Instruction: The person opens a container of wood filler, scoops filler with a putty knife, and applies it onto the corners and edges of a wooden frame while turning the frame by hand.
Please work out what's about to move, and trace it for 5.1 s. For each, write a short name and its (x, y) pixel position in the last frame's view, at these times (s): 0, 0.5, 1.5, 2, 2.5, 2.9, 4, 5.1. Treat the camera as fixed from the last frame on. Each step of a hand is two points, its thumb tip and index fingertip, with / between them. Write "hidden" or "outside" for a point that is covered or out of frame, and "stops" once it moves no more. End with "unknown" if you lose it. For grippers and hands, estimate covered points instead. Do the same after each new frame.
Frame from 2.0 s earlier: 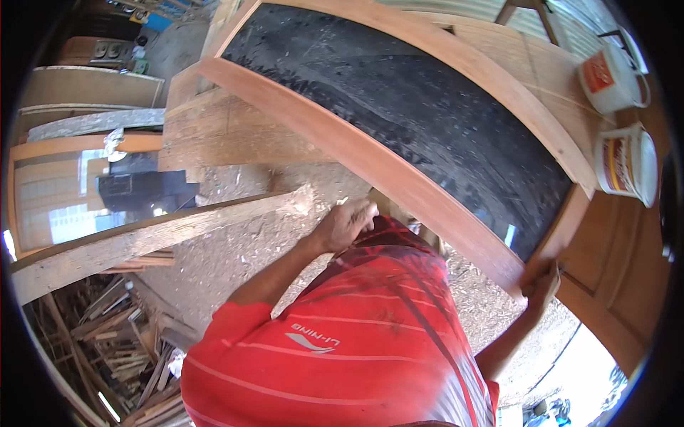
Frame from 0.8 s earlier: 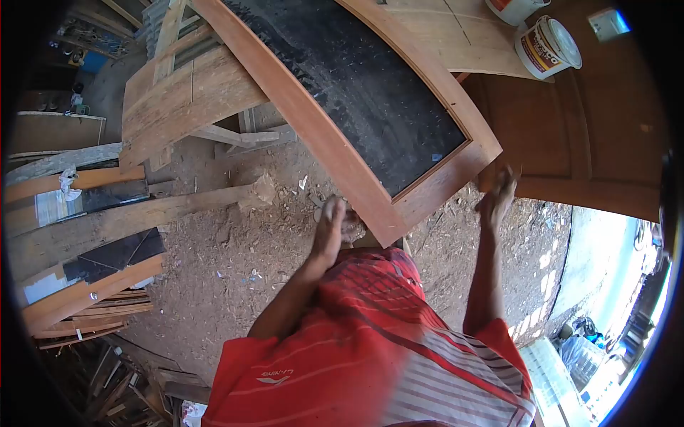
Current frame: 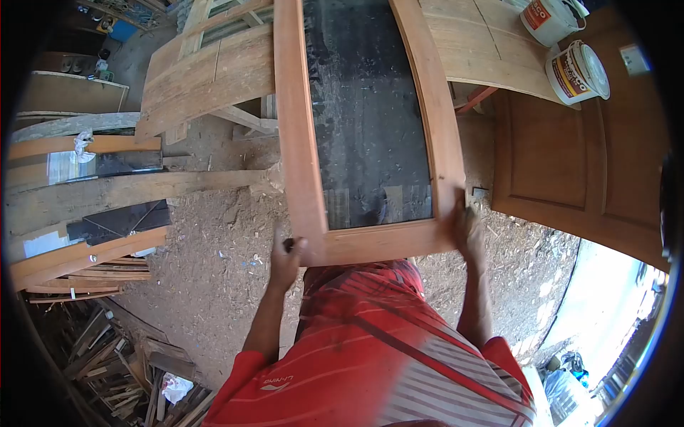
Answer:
wooden frame with dark glass pane: (361, 91) (338, 96) (337, 47) (355, 30) (378, 13) outside stops
putty knife: (469, 201) (387, 242) (403, 158) (530, 159) (618, 108) (617, 94) (604, 57) hidden
round white bucket lid: (594, 70) (594, 70) (594, 70) (594, 70) (594, 70) (593, 74) (516, 57) (517, 63)
left hand: (302, 240)/(281, 219) (244, 241)/(255, 233) (218, 166)/(211, 176) (229, 152)/(193, 160) (286, 43)/(266, 36) (372, 16)/(352, 9) (513, 52)/(505, 52) (458, 30)/(450, 3)
right hand: (459, 218)/(461, 199) (376, 246)/(379, 247) (386, 167)/(389, 167) (528, 165)/(523, 162) (611, 98)/(609, 103) (610, 86)/(606, 94) (604, 63)/(604, 66) (568, 93)/(561, 89)

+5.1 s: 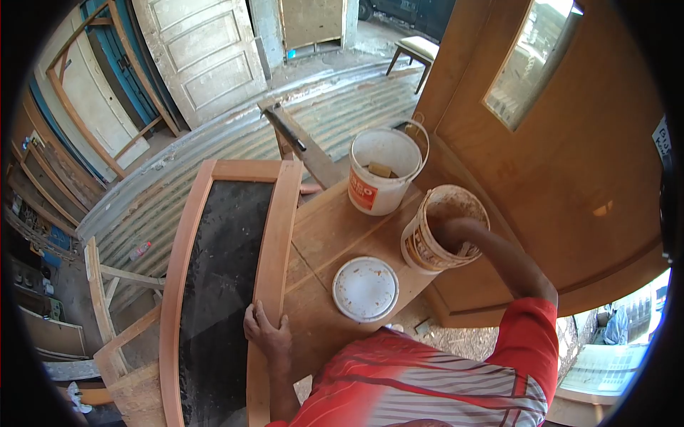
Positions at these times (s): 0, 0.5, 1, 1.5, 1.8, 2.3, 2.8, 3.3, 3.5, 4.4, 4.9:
wooden frame with dark glass pane: (219, 315) (219, 307) (216, 314) (211, 300) (216, 288) stops
putty knife: hidden (463, 217) (378, 202) (292, 167) (288, 174) (285, 178) (288, 176) (292, 166) (291, 167) (283, 180) (283, 173)
right hand: (443, 241)/(435, 237) (474, 218)/(479, 228) (394, 209)/(386, 209) (298, 170)/(295, 163) (297, 177)/(291, 173) (295, 180)/(287, 176) (295, 177)/(289, 174) (300, 171)/(291, 163) (296, 170)/(293, 166) (289, 182)/(283, 178) (289, 173)/(285, 170)

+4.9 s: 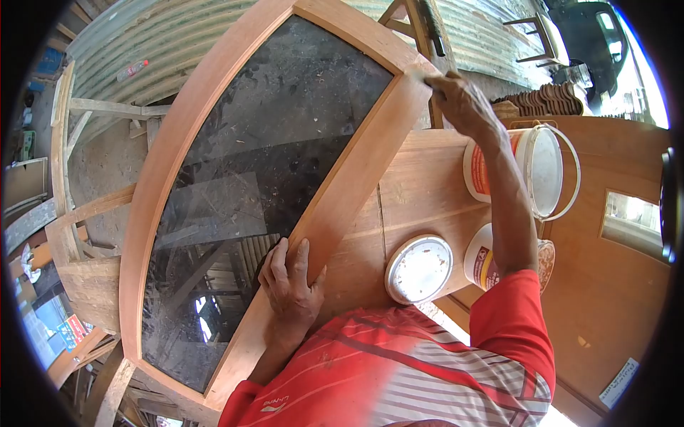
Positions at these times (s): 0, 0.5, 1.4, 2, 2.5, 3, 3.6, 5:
wooden frame with dark glass pane: (239, 194) (239, 194) (242, 185) (234, 169) stops
putty knife: (423, 78) (435, 64) (443, 83) (424, 58) (404, 52) (400, 84) (400, 64) (412, 65)
left hand: (321, 269)/(304, 242) (320, 269)/(304, 242) (322, 266)/(312, 232) (316, 235)/(302, 196) stops
right hand: (435, 88)/(427, 75) (444, 73)/(439, 62) (447, 87)/(440, 98) (428, 62)/(421, 77) (408, 56)/(401, 72) (408, 75)/(407, 88) (410, 87)/(406, 62) (426, 75)/(424, 73)

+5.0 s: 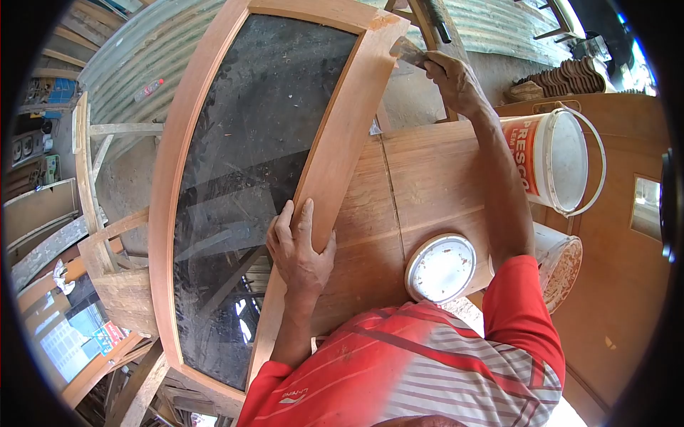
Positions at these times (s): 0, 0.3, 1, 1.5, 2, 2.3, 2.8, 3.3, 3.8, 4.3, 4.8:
putty knife: (411, 54) (403, 18) (388, 25) (383, 19) (377, 29) (381, 31) (372, 33) (354, 36) (373, 39) (384, 35) (382, 36)
right hand: (427, 64)/(426, 61) (415, 24)/(415, 19) (403, 35)/(399, 26) (398, 27)/(392, 19) (394, 39)/(389, 28) (392, 39)/(389, 30) (381, 40)/(382, 34) (360, 45)/(368, 44) (380, 45)/(378, 34) (394, 45)/(392, 35) (394, 48)/(393, 44)

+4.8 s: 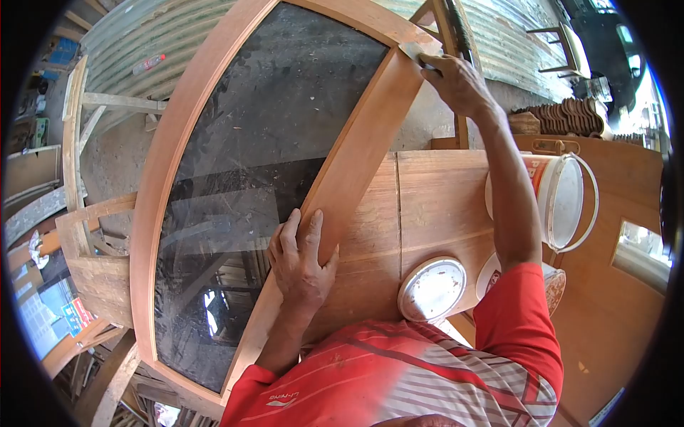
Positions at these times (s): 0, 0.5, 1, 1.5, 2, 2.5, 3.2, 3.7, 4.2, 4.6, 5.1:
wooden frame with dark glass pane: (240, 181) (241, 180) (241, 183) (241, 182) (240, 183) (236, 160) (221, 179) (222, 159) (223, 173) (224, 181) (220, 155)
putty knife: (416, 54) (425, 35) (304, 162) (414, 52) (379, 32) (584, 292) (562, 310) (551, 317) (552, 312) (552, 309) (552, 304)
left hand: (331, 248)/(319, 214) (331, 247)/(318, 213) (151, 238)/(122, 232) (160, 200)/(133, 195) stops
right hand: (426, 70)/(424, 65) (437, 54)/(435, 39) (332, 166)/(314, 152) (422, 68)/(411, 64) (400, 43)/(391, 34) (576, 311)/(587, 297) (509, 303)/(509, 292) (556, 327)/(550, 326) (518, 298)/(518, 288) (510, 306)/(511, 296) (554, 315)/(548, 314)

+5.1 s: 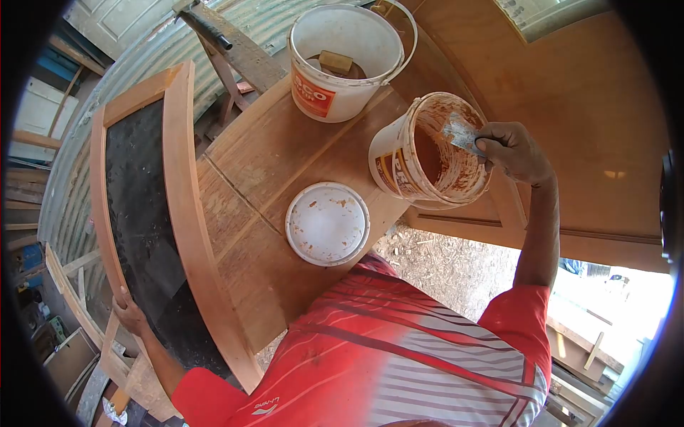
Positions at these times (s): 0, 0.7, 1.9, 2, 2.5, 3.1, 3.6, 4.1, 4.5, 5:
wooden frame with dark glass pane: (144, 240) (162, 249) (160, 239) (160, 240) (160, 240) (160, 242) (163, 253) (161, 269) (169, 281) (168, 284)
putty knife: (465, 136) outside (153, 84) (151, 88) (149, 95) (153, 81) (170, 98) (200, 142) (174, 120) (200, 114)
right hand: (479, 144)/(475, 150) outside (155, 84)/(152, 83) (155, 87)/(152, 85) (151, 94)/(145, 91) (157, 78)/(154, 80) (174, 105)/(177, 98) (207, 153)/(203, 135) (179, 124)/(177, 116) (200, 124)/(198, 115)

